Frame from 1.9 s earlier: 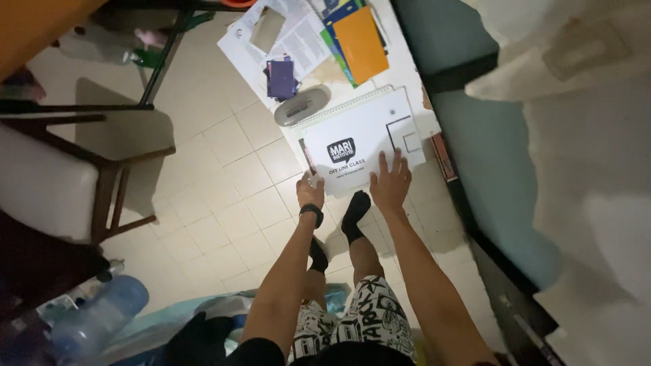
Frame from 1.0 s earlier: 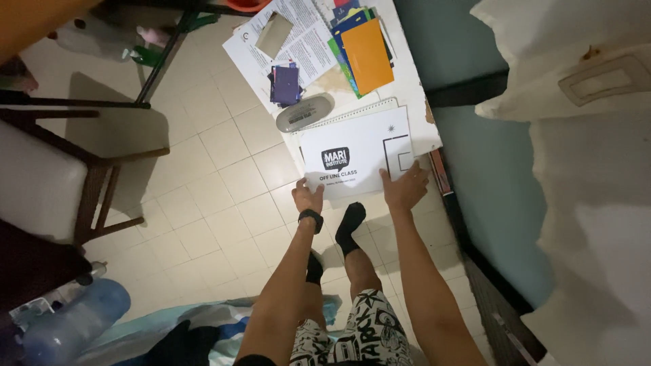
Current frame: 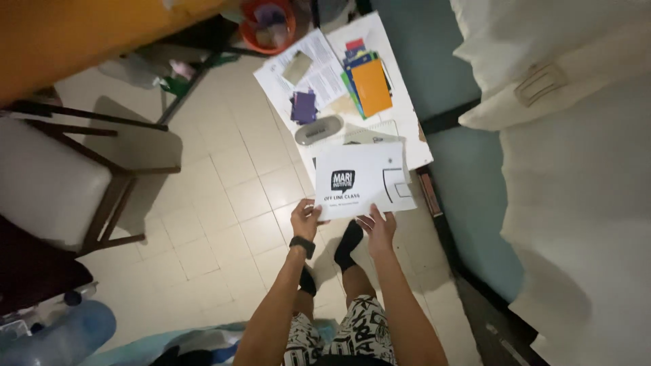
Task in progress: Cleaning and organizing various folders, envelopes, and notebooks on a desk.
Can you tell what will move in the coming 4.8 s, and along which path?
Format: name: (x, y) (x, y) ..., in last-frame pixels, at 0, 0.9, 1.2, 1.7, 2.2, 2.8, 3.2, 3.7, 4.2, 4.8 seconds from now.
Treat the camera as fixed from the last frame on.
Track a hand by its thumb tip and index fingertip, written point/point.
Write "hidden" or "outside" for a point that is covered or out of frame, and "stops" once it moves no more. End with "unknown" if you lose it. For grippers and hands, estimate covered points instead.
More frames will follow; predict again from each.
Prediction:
white MARI Institute booklet: (363, 181) (85, 183) outside outside outside outside outside outside outside outside
left hand: (320, 207)/(318, 202) (45, 187)/(45, 155) outside outside outside outside outside outside outside outside
right hand: (374, 203)/(372, 212) (96, 168)/(115, 136) outside/(23, 64) outside outside outside outside outside outside outside

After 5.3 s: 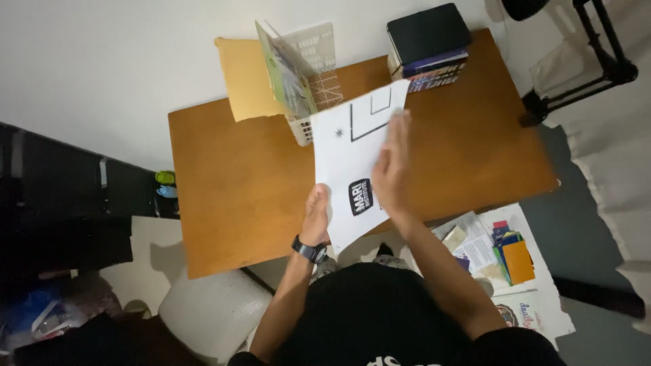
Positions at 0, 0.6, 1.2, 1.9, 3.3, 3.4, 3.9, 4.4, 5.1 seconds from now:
white MARI Institute booklet: (357, 163) (327, 130) (336, 187) (336, 179) (361, 191) (353, 190) (367, 147) (362, 178) (355, 190)
left hand: (320, 187)/(335, 177) (290, 169)/(304, 158) (318, 190)/(332, 191) (312, 196)/(303, 180) (330, 195)/(327, 178) (328, 195)/(327, 180) (352, 208)/(354, 178) (326, 190)/(329, 188) (324, 187)/(329, 180)
right hand: (382, 151)/(388, 122) (344, 220)/(325, 200) (374, 163)/(377, 141) (379, 170)/(382, 153) (349, 170)/(341, 141) (372, 148)/(370, 121) (354, 172)/(350, 166) (401, 161)/(395, 152) (384, 135)/(388, 106)

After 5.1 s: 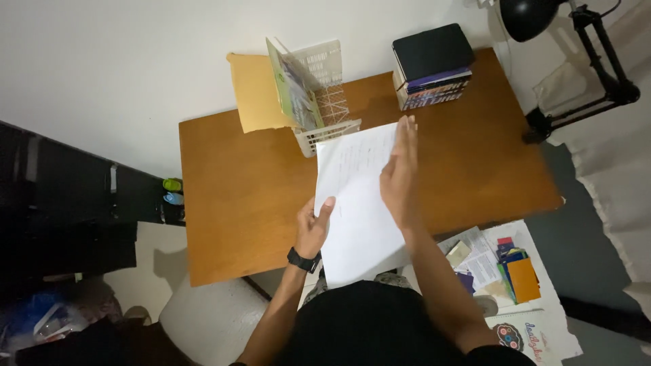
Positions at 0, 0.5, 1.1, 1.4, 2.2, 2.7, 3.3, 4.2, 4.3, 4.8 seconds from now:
white MARI Institute booklet: (361, 203) (348, 164) (324, 132) (340, 144) (367, 183) (339, 159) (366, 188) (335, 166) (340, 176) (349, 195)
left hand: (330, 200)/(335, 194) (312, 182)/(321, 177) (293, 163)/(296, 153) (309, 169)/(317, 166) (330, 190)/(337, 187) (304, 176)/(311, 168) (328, 192)/(335, 190) (296, 185)/(311, 186) (301, 188)/(314, 197) (307, 196)/(319, 198)
right hand: (389, 151)/(394, 123) (351, 196)/(339, 172) (372, 209)/(352, 186) (367, 206)/(353, 181) (377, 166)/(366, 141) (379, 205)/(381, 181) (365, 173)/(362, 144) (362, 192)/(348, 170) (374, 165)/(368, 138) (372, 143)/(370, 113)

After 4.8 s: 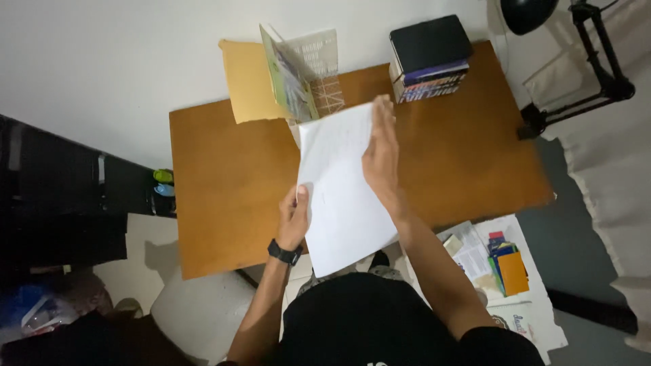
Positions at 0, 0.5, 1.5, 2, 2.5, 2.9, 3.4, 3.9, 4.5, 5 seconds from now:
white MARI Institute booklet: (346, 188) (324, 169) (331, 174) (322, 171) (290, 182) (270, 183) (208, 94) (215, 61) (243, 49) (256, 46)
thin green picture book: (288, 76) (288, 76) (288, 76) (288, 76) (288, 76) (288, 76) (288, 76) (285, 66) (280, 52) (278, 49)
left hand: (303, 189)/(315, 191) (287, 183)/(302, 180) (304, 190)/(312, 200) (318, 205)/(290, 177) (264, 191)/(265, 192) (254, 201)/(254, 199) (208, 128)/(201, 124) (217, 93)/(211, 92) (242, 73)/(246, 80) (262, 79)/(254, 68)
right hand: (370, 136)/(369, 104) (367, 188)/(368, 163) (380, 191)/(379, 183) (345, 184)/(342, 181) (320, 170)/(320, 163) (297, 167)/(304, 153) (301, 120)/(309, 104) (293, 104)/(296, 92) (294, 91)/(297, 86) (289, 89)/(293, 87)

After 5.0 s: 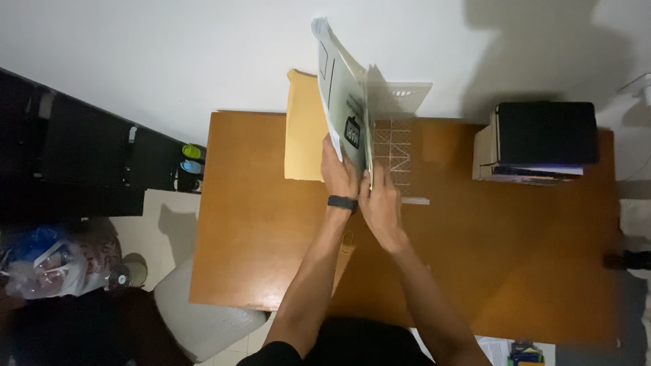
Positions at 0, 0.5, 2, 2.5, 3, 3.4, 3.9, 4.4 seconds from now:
white MARI Institute booklet: (344, 104) (349, 120) (332, 146) (332, 146) hidden hidden hidden hidden
thin green picture book: (371, 127) (368, 125) (365, 161) (365, 161) hidden hidden hidden hidden
left hand: (339, 147)/(334, 131) (346, 154)/(345, 147) (336, 253)/(338, 240) (350, 357)/(354, 347) outside outside outside outside
right hand: (367, 173)/(372, 170) (359, 179)/(367, 158) (375, 278)/(385, 260) outside outside outside outside outside

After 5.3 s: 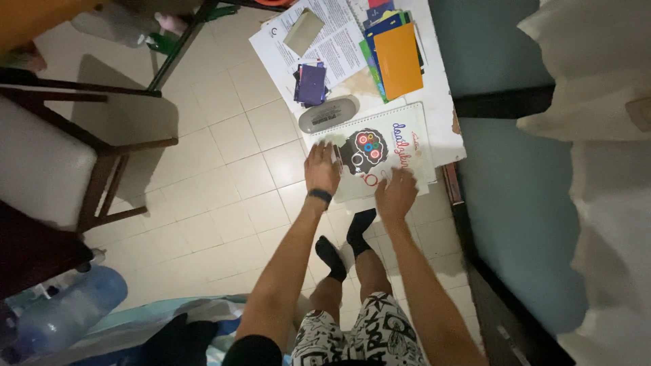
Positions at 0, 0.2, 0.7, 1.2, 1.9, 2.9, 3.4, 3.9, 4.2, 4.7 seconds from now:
spiral notebook with head illustration: (370, 153) (370, 153) (370, 153) (384, 145) (391, 156) (132, 160) outside outside outside outside
left hand: (336, 163)/(328, 143) (349, 151)/(343, 127) (356, 155)/(361, 119) (374, 133)/(374, 109) (383, 135)/(390, 119) (46, 166)/(50, 154) outside outside outside outside
right hand: (383, 180)/(394, 165) (372, 194)/(387, 174) (371, 195)/(384, 174) (375, 192)/(388, 171) (375, 196)/(390, 173) (176, 184)/(186, 155) (25, 114)/(37, 91) outside outside outside

